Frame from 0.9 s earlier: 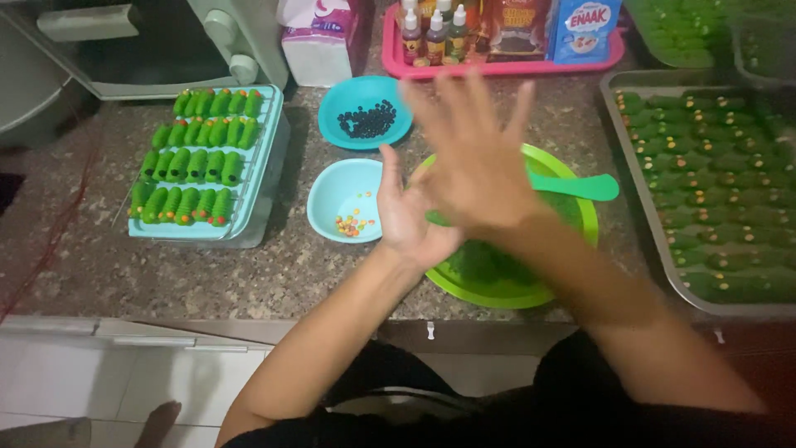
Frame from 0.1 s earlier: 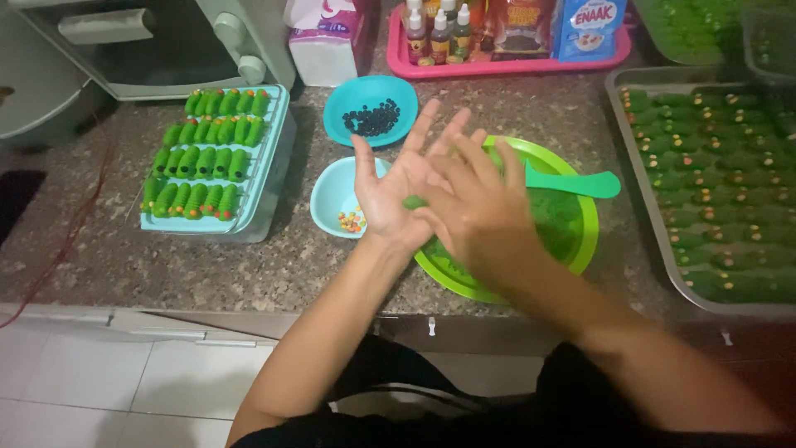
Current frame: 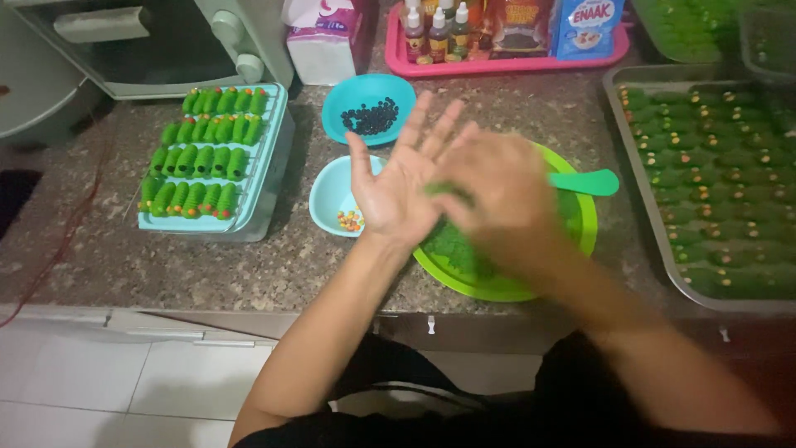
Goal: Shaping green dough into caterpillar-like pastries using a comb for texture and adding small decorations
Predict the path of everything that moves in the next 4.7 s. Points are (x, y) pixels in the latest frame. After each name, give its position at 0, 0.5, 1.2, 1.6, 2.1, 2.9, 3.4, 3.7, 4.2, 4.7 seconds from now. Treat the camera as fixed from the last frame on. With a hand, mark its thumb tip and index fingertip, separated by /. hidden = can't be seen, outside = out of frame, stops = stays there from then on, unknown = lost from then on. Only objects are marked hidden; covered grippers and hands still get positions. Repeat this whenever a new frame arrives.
green plastic comb: (555, 180) (555, 180) (503, 178) (465, 161) (460, 153) (501, 192) (512, 190) (497, 184) (501, 189) (513, 188)
small green dough roll: (445, 189) (500, 149) (519, 119) (471, 155) hidden hidden (494, 154) (492, 155) (485, 147) (500, 135)
left hand: (346, 132)/(428, 94) (366, 129)/(408, 91) (468, 153)/(485, 130) (454, 147)/(464, 120) (474, 160)/(481, 138) (472, 168)/(484, 148) (460, 157)/(474, 143) (454, 155)/(470, 137) (451, 158)/(452, 117) (451, 155)/(440, 107)
right hand: (438, 199)/(439, 175) (495, 159)/(516, 144) (506, 130)/(526, 115) (474, 168)/(480, 149) (446, 159)/(447, 87) (482, 102)/(484, 56) (506, 93)/(487, 83) (484, 171)/(484, 147) (489, 152)/(480, 138) (501, 140)/(495, 124)

